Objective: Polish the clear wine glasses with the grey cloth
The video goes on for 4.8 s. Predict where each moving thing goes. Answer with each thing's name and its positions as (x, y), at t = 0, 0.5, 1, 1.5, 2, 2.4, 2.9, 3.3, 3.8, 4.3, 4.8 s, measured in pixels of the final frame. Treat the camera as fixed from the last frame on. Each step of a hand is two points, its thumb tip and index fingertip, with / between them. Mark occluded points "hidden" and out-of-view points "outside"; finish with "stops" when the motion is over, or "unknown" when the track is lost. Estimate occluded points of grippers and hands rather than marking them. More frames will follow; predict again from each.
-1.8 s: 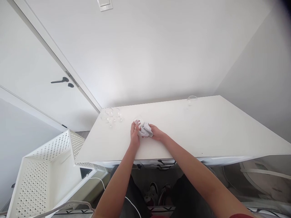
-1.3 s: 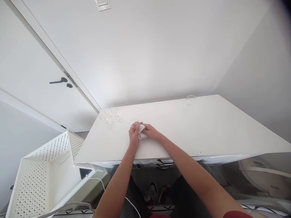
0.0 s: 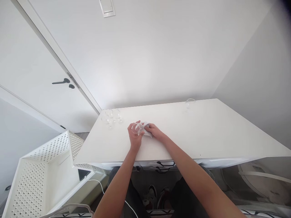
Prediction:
grey cloth: (145, 129) (149, 126) (148, 124) (149, 125) (149, 125) (150, 125) hidden hidden hidden hidden hidden
clear wine glass: (139, 128) (143, 129) (142, 129) (142, 129) (141, 129) (139, 129) (136, 127) (137, 126) (167, 111) (191, 109) (190, 108)
left hand: (144, 131)/(135, 124) (148, 133)/(141, 125) (148, 133)/(140, 125) (148, 132)/(139, 125) (147, 132)/(139, 125) (144, 130)/(136, 123) (141, 127)/(132, 121) (142, 127)/(133, 121) (135, 127)/(134, 126) (135, 127)/(138, 130) (134, 127)/(137, 130)
right hand: (145, 125)/(144, 129) (147, 125)/(146, 126) (147, 125)/(147, 126) (147, 125)/(148, 126) (147, 125)/(146, 125) (150, 123)/(151, 126) (146, 137)/(141, 138) (144, 137)/(142, 136) (166, 124)/(163, 120) (188, 125)/(187, 120) (190, 124)/(189, 120)

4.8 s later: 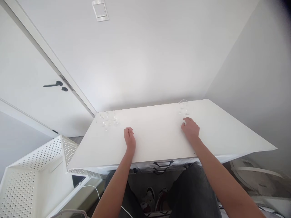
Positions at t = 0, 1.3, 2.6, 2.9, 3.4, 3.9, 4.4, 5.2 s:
grey cloth: hidden (180, 128) hidden (153, 129) (147, 125) (144, 127) stops
clear wine glass: (105, 122) (110, 126) (135, 129) (135, 129) (136, 129) (138, 129) (139, 129) (140, 128)
left hand: (130, 129)/(133, 132) (106, 126)/(107, 123) (138, 129)/(136, 126) (138, 128)/(135, 126) (141, 130)/(137, 126) (143, 131)/(140, 128) (143, 132)/(139, 127) (140, 130)/(139, 127)
right hand: (185, 124)/(183, 120) (180, 122)/(175, 122) unknown

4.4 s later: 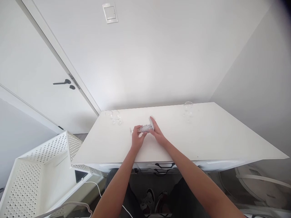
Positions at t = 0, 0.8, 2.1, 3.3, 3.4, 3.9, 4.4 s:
grey cloth: (147, 127) (148, 127) (158, 122) (156, 130) (154, 131) (152, 127) (159, 125)
clear wine glass: (142, 129) (144, 128) (154, 125) (152, 126) (152, 127) (151, 128) (155, 129)
left hand: (146, 131)/(142, 127) (143, 130)/(142, 127) (147, 133)/(147, 136) (149, 134)/(148, 139) (149, 134)/(148, 139) (146, 136)/(147, 138) (149, 136)/(149, 138)
right hand: (150, 129)/(150, 118) (150, 132)/(148, 121) (163, 120)/(163, 118) (156, 128)/(152, 119) (155, 130)/(153, 120) (149, 132)/(153, 122) (157, 125)/(155, 124)

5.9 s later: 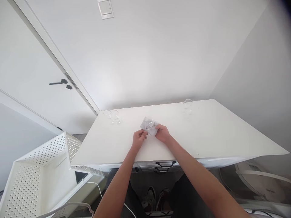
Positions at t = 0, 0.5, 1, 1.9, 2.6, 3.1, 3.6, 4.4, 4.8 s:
grey cloth: (150, 126) (148, 125) (146, 129) (148, 137) (148, 131) (148, 130) (151, 128) (154, 126) (156, 127)
clear wine glass: (149, 126) (148, 125) (143, 124) (141, 129) (140, 127) (139, 128) (140, 128) (145, 130) (144, 130)
left hand: (147, 131)/(147, 136) (146, 130)/(146, 134) (147, 130)/(146, 126) (142, 130)/(140, 125) (143, 130)/(139, 123) (142, 129)/(139, 123) (145, 131)/(138, 125) (150, 134)/(144, 126) (148, 133)/(143, 125)
right hand: (156, 127)/(151, 124) (153, 124)/(148, 122) (146, 131)/(145, 130) (146, 134)/(146, 138) (146, 133)/(145, 132) (147, 131)/(146, 130) unknown

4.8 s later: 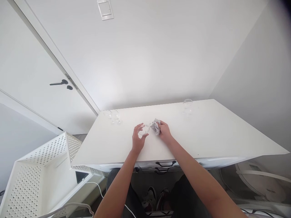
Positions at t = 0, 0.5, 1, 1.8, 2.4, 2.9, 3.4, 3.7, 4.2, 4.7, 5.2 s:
grey cloth: (156, 127) (149, 135) hidden hidden hidden hidden hidden hidden (169, 121) (167, 122) (156, 122)
clear wine glass: (144, 130) (140, 128) (140, 127) (142, 125) (176, 108) (178, 107) stops
left hand: (148, 133)/(142, 125) (145, 130)/(138, 124) (144, 129)/(138, 123) (142, 128)/(137, 124) (137, 128)/(137, 127) (137, 128)/(137, 128) (137, 128)/(138, 128) (136, 128)/(137, 129) (120, 124)/(120, 124) (116, 120)/(116, 118) (118, 118)/(120, 115)
right hand: (155, 123)/(155, 123) (149, 135)/(143, 135) (148, 136)/(141, 135) (147, 135)/(143, 134) (170, 121)/(171, 116) (172, 118)/(174, 114) (172, 118)/(174, 114) (171, 119)/(174, 113) (171, 121)/(172, 117) (169, 121)/(169, 117) (155, 122)/(156, 120)

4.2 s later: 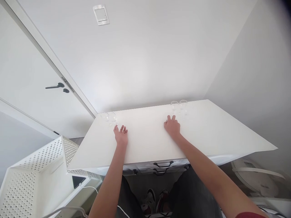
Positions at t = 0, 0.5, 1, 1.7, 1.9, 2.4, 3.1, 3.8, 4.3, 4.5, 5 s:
grey cloth: (165, 122) (164, 123) (153, 123) (140, 126) (140, 126) (142, 128) (143, 120) (141, 124) stops
clear wine glass: (112, 118) (112, 118) (118, 118) (129, 122) (128, 123) (130, 123) (132, 123) (133, 124) (134, 124) stops
left hand: (117, 127)/(118, 126) (114, 122)/(114, 121) (116, 120)/(117, 117) (138, 124)/(128, 118) (136, 124)/(126, 118) (136, 124)/(127, 118) (135, 123)/(129, 116) (136, 124)/(136, 119) (135, 124)/(134, 119) (137, 125)/(136, 120) (137, 125)/(137, 120)
right hand: (168, 122)/(169, 118) (165, 122)/(166, 118) (152, 123)/(153, 122) (140, 124)/(141, 122) (141, 125)/(143, 124) (144, 121)/(142, 122) (148, 117)/(144, 118) (140, 127)/(140, 115) (142, 127)/(141, 114) (141, 129)/(138, 116) (141, 129)/(138, 117)

